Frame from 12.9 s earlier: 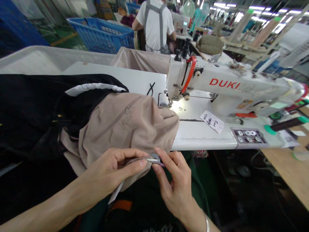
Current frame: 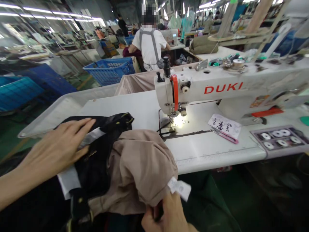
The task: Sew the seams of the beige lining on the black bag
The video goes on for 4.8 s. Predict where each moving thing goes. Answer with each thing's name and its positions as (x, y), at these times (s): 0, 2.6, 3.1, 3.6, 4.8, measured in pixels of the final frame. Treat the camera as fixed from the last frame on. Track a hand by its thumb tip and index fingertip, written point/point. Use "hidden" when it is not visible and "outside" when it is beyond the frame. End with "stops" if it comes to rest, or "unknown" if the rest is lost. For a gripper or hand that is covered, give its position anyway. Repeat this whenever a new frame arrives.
black bag with beige lining: (104, 171) (112, 157) (113, 159) (115, 161) (121, 156)
right hand: (147, 212)/(148, 202) (150, 138)/(144, 137) (145, 145)/(147, 129) unknown

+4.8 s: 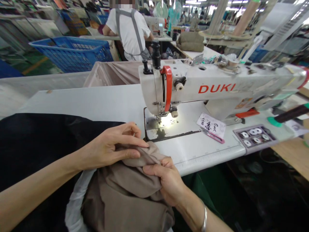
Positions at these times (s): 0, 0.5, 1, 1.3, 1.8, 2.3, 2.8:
black bag with beige lining: (89, 177) (89, 177) (91, 162) (104, 158) (110, 157) stops
left hand: (138, 153)/(147, 147) (136, 145)/(129, 150) (149, 136)/(143, 139) (156, 136)/(154, 139) (153, 137)/(151, 140) (146, 135)/(150, 136) (150, 130)/(147, 134)
right hand: (142, 170)/(142, 163) (138, 180)/(152, 175) (117, 176)/(115, 183) (158, 177)/(164, 195) (151, 141)/(159, 142) (153, 141)/(166, 142) (156, 138)/(168, 140)

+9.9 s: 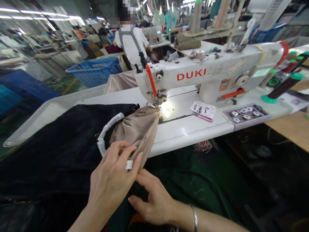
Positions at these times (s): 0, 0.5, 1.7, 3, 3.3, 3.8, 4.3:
black bag with beige lining: (99, 142) (97, 144) (116, 135) stops
right hand: (131, 202)/(122, 181) (138, 156)/(132, 158) (158, 144)/(155, 145) (168, 127)/(160, 127) (168, 121)/(160, 121) (168, 137)/(157, 138) (172, 144)/(164, 146)

